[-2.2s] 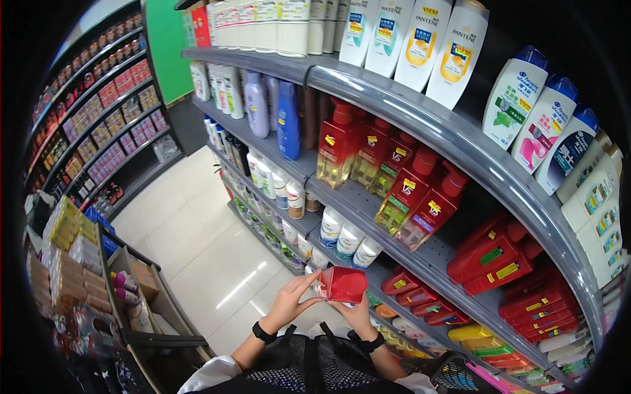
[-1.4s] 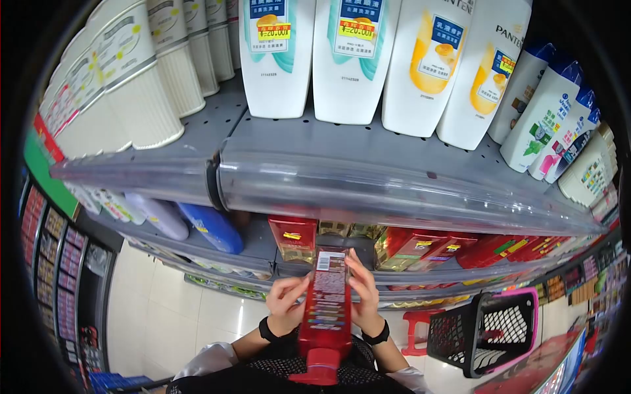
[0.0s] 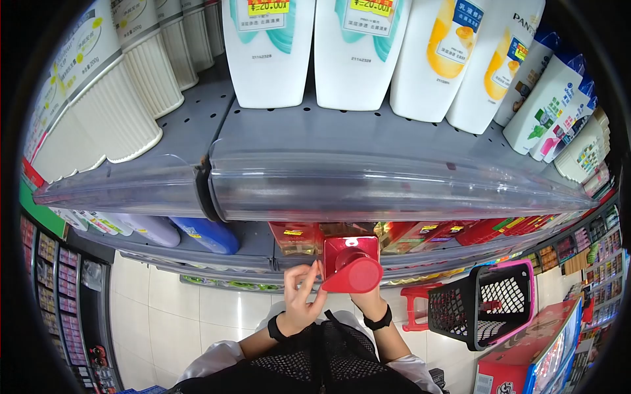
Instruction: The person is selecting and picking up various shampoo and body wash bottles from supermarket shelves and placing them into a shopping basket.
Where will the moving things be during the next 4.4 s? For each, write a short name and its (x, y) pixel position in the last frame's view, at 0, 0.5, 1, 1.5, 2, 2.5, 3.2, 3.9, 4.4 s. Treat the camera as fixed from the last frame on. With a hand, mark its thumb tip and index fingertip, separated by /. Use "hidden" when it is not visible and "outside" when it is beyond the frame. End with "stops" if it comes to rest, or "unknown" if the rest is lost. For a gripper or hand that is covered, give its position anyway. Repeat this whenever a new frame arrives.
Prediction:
red pump shampoo bottle with purple label: (349, 258) (346, 239) (346, 269) stops
red pump shampoo bottle with orange label: (491, 306) (491, 306) (491, 306) (491, 306) (491, 306) (491, 306) (491, 306) (491, 306) (527, 301)
left hand: (322, 283)/(318, 261) (328, 278)/(315, 250) (317, 276)/(297, 250) (336, 275)/(336, 268) (395, 284)/(402, 282) (467, 330)/(473, 329) (509, 345)/(516, 340) (514, 331)/(516, 327) (511, 342)/(513, 333)
right hand: (337, 269)/(351, 236) (342, 258)/(360, 232) (341, 256)/(358, 231) (351, 255)/(364, 235) (387, 333)/(394, 330) (396, 386)/(394, 383) outside (501, 365)/(499, 365) (531, 295)/(533, 291)

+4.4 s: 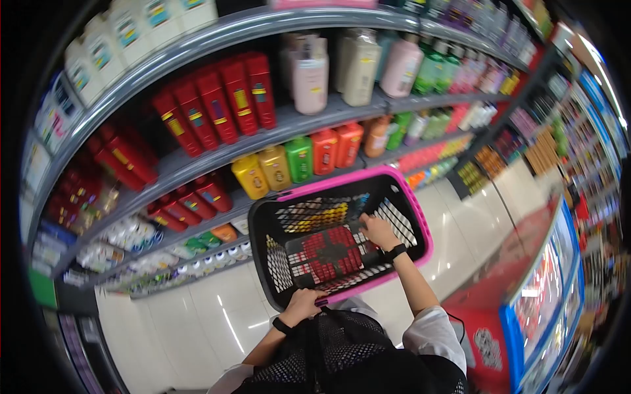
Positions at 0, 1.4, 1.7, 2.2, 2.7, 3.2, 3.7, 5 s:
red pump shampoo bottle with orange label: (366, 236) (337, 276) (339, 316) (295, 379) outside (231, 378) (153, 302) (119, 251)
left hand: (320, 306)/(326, 292) (370, 330)/(348, 323) (351, 354)/(336, 370) outside outside outside (123, 323)/(111, 310) (88, 246)/(80, 238)
right hand: (360, 226)/(364, 219) (361, 293)/(356, 281) (382, 353)/(376, 340) outside outside outside (131, 324)/(126, 308) (89, 242)/(81, 234)

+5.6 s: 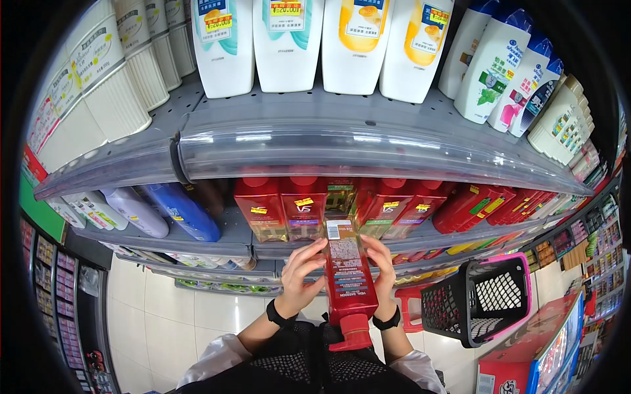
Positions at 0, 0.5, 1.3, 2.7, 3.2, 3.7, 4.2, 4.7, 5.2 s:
red pump shampoo bottle with orange label: (348, 276) (357, 267) (354, 256) (352, 212) (348, 199) stops
left hand: (333, 270)/(322, 253) (324, 270)/(325, 241) (331, 280)/(322, 272) (327, 274)/(322, 240) (274, 258)/(250, 229) (279, 258)/(255, 225) (270, 241)/(245, 210) (268, 231)/(249, 209) (268, 231)/(252, 211)
right hand: (346, 267)/(369, 244) (350, 268)/(371, 237) (350, 264)/(371, 261) (336, 259)/(355, 219) (393, 240)/(425, 220) (396, 218)/(414, 204) (391, 218)/(413, 203) (352, 200)/(390, 165) (344, 164)/(358, 145)

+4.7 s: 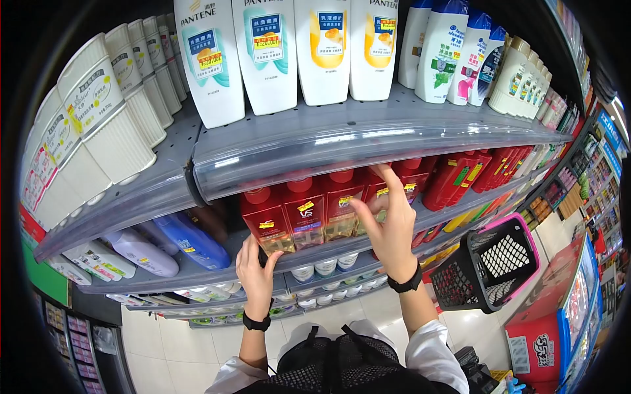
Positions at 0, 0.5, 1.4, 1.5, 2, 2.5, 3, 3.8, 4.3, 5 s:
right hand: (351, 201)/(377, 164) (339, 171)/(347, 153) (302, 200)/(307, 174) (294, 198)/(302, 172) (298, 189)/(296, 175) (303, 182)/(299, 171) (417, 189)/(441, 175) (416, 192)/(437, 174) (375, 176)/(377, 152) (384, 172)/(375, 151)

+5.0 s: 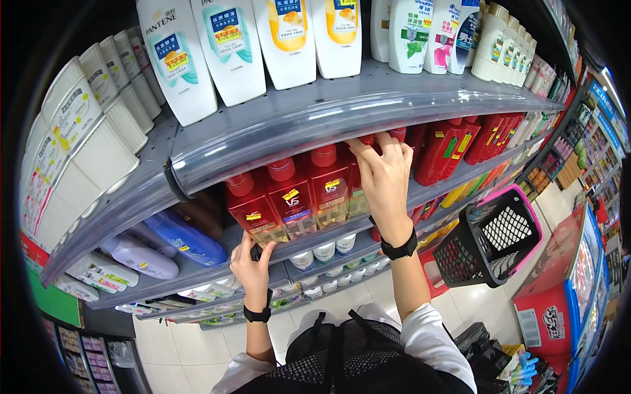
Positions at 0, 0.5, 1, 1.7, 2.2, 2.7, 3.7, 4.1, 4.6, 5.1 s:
left hand: (273, 241)/(247, 224) (276, 253)/(273, 252) (367, 300)/(368, 291) (442, 312)/(442, 305) (478, 336)/(482, 331) (490, 336)/(491, 334) (539, 302)/(538, 300) (539, 305)/(537, 303) (562, 257)/(562, 254) (570, 249)/(567, 247)
right hand: (362, 153)/(350, 134) (379, 222)/(379, 213) (411, 337)/(411, 336) (436, 342)/(436, 340) outside outside (534, 389)/(531, 391) (568, 352)/(565, 361) (553, 294)/(551, 301) (561, 272)/(560, 278)

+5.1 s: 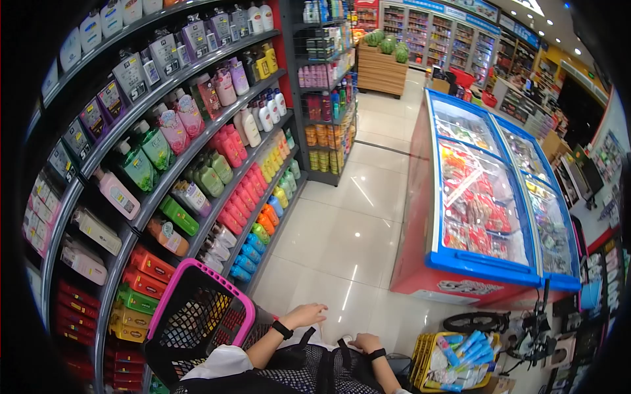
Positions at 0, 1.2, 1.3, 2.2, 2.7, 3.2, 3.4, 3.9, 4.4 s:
yellow pump bottle: (270, 59) (270, 59) (270, 59) (270, 59) (281, 63) (281, 67) (282, 67) (292, 65) (308, 66)
left hand: (325, 315)/(325, 307) (288, 213)/(290, 216) (289, 215)/(291, 217) (326, 178)/(326, 183) (330, 182)/(331, 188) (346, 202)/(349, 209) (348, 203)/(351, 211) (352, 199)/(354, 207) (366, 203)/(368, 208)
right hand: (348, 341)/(359, 341) (320, 169)/(322, 169) (320, 153)/(320, 155) (293, 59)/(293, 56) (283, 49)/(285, 43) (279, 49)/(281, 45) (282, 50)/(284, 48) (295, 54)/(297, 51) (313, 52)/(314, 52)

